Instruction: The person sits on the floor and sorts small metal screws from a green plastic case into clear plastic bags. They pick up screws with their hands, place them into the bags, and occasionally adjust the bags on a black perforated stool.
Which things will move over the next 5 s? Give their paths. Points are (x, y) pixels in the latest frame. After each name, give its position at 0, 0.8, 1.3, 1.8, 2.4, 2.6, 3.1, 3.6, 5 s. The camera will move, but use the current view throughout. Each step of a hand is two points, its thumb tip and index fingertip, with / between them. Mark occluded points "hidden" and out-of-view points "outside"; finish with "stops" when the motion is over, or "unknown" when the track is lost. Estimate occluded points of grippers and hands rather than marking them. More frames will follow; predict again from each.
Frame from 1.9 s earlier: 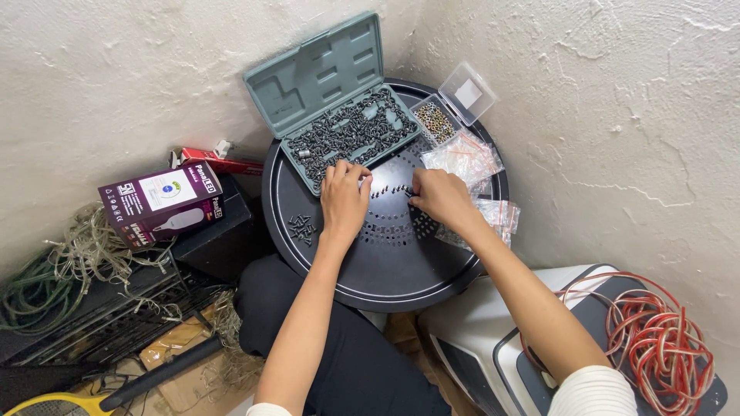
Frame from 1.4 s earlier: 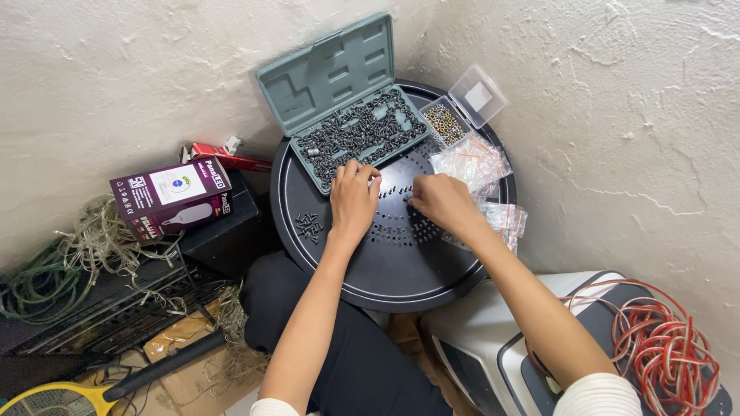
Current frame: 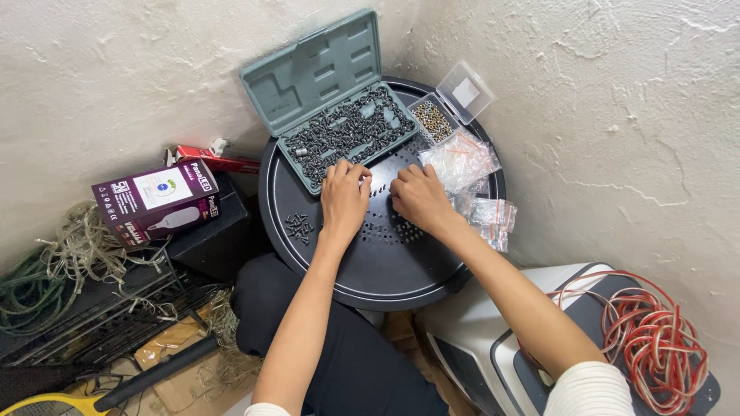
small clear zip bag: hidden hidden hidden hidden hidden hidden hidden (442, 161) (393, 170)
left hand: (367, 180)/(367, 180) (366, 179)/(366, 179) (367, 180)/(367, 179) (367, 179)/(367, 180) (370, 180)/(370, 180) (371, 180)/(370, 179) (372, 179)/(372, 178) (414, 185)/(419, 157) (385, 157)/(381, 161)
right hand: (396, 195)/(397, 193) (418, 191)/(418, 189) (414, 194)/(413, 186) (415, 194)/(413, 188) (405, 192)/(403, 182) (396, 194)/(396, 183) (387, 200)/(387, 175) (456, 170)/(468, 144) (406, 168)/(411, 153)

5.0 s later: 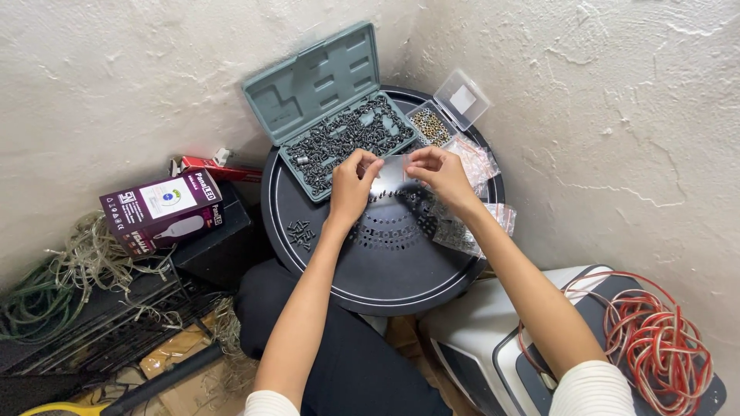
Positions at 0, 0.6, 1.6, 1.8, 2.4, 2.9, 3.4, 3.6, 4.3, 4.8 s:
small clear zip bag: (391, 174) (381, 174) (401, 152) (402, 151) (400, 148) (397, 173) (397, 177) (396, 178) (389, 175) (387, 178)
left hand: (383, 162)/(379, 166) (364, 151)/(367, 163) (393, 170)/(388, 175) (389, 172)/(388, 176) (390, 175)/(390, 176) (394, 176)/(391, 179) (394, 175)/(388, 184) (392, 174)/(388, 184) (380, 168)/(377, 186) (388, 169)/(379, 185)
right hand: (404, 172)/(409, 158) (401, 177)/(407, 160) (392, 178)/(396, 172) (392, 176)/(395, 171) (397, 175)/(394, 171) (399, 175)/(395, 166) (403, 174)/(395, 167) (402, 174)/(395, 167) (400, 172)/(382, 168) (392, 173)/(385, 174)

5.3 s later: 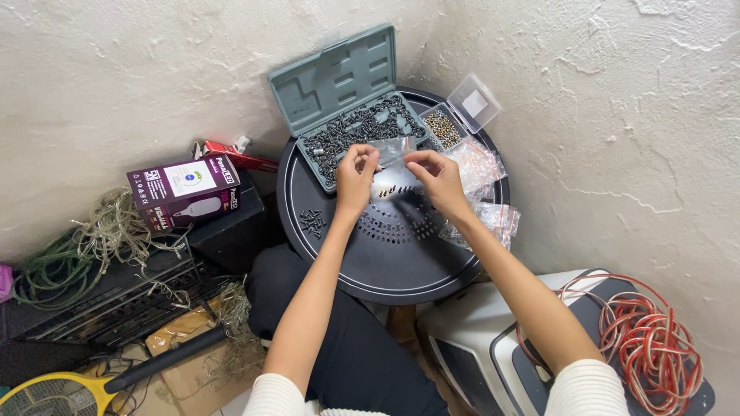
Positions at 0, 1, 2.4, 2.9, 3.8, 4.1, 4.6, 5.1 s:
small clear zip bag: (392, 161) (387, 164) (394, 175) (386, 170) (392, 172) (386, 167) (397, 178) (393, 174)
left hand: (377, 153)/(376, 154) (400, 172)/(393, 147) (389, 160)/(406, 165) (379, 153)/(400, 157) (388, 157)/(406, 162) (376, 151)/(401, 154) (397, 167)/(411, 172) (389, 158)/(405, 162)
right hand: (406, 165)/(405, 157) (400, 169)/(394, 167) (421, 161)/(425, 156) (420, 191)/(420, 179) (421, 158)/(419, 154) (416, 197)/(416, 190) (416, 162)/(418, 162) (431, 150)/(426, 147)

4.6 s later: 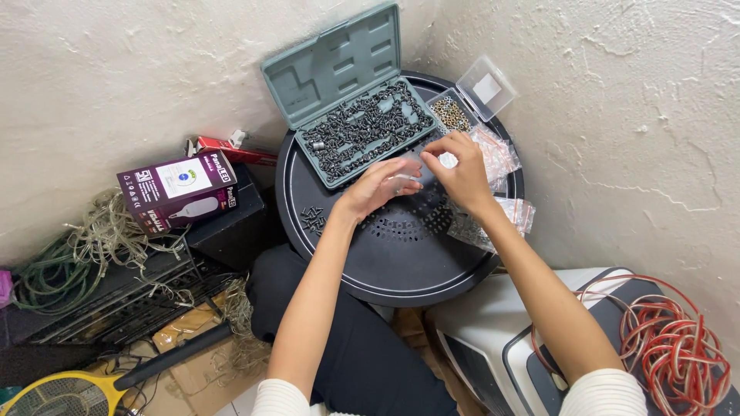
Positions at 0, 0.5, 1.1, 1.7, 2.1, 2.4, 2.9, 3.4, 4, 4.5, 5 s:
small clear zip bag: (402, 172) (398, 168) (384, 156) (398, 171) (387, 157) (387, 158) (391, 164) (384, 154) (396, 165) (377, 152) (378, 153)
left hand: (401, 160)/(417, 165) (392, 151)/(411, 154) (369, 138)/(398, 140) (394, 154)/(413, 159) (377, 141)/(403, 144) (378, 141)/(405, 145) (381, 145)/(404, 149) (372, 139)/(398, 141) (390, 150)/(409, 153) (366, 135)/(391, 135) (370, 136)/(392, 138)
right hand: (422, 155)/(425, 154) (438, 142)/(433, 138) (418, 186)/(419, 182) (423, 148)/(416, 142) (416, 192)/(416, 186) (416, 167)/(416, 163) (424, 148)/(416, 136) (406, 186)/(410, 185) (424, 145)/(417, 140) (399, 191)/(398, 183) (409, 169)/(408, 166)

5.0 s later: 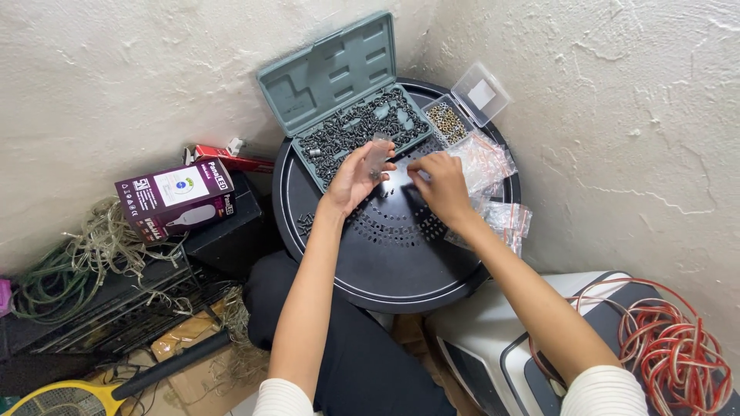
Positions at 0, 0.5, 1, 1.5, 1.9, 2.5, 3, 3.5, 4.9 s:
small clear zip bag: (377, 157) (390, 170) (378, 159) (396, 174) (373, 157) (376, 159) (398, 175) (368, 155) (397, 174)
left hand: (369, 141)/(391, 142) (384, 155)/(402, 157) (371, 144)/(391, 144) (394, 158)/(410, 163) (360, 141)/(386, 141) (364, 143)/(390, 142) (391, 159)/(409, 163) (353, 138)/(381, 139) (393, 159)/(410, 165)
right hand: (408, 173)/(407, 170) (417, 154)/(412, 144) (396, 199)/(399, 196) (414, 155)/(407, 150) (400, 193)/(400, 183) (390, 196)/(393, 196) (420, 152)/(419, 149) (389, 199)/(380, 191) (410, 154)/(411, 145)

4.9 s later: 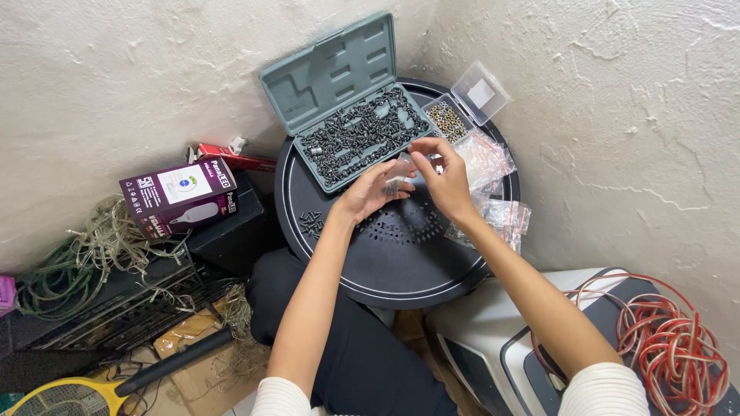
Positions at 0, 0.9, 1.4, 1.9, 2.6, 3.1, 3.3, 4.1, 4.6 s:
small clear zip bag: (398, 174) (410, 167) (410, 171) (413, 168) (415, 185) (414, 181) (414, 180) (442, 176) (491, 210)
left hand: (393, 160)/(411, 165) (414, 188)/(412, 179) (417, 186)/(416, 182) (416, 186)/(412, 182) (415, 176)/(415, 175) (413, 171)/(414, 173) (414, 170)/(415, 175) (434, 180)/(425, 186) (451, 197)/(450, 185)
right hand: (410, 154)/(411, 145) (424, 175)/(438, 157) (425, 172)/(425, 171) (422, 174)/(421, 172) (424, 169)/(423, 169) (425, 166)/(424, 167) (424, 168)/(423, 168) (442, 174)/(441, 171) (506, 216)/(506, 210)

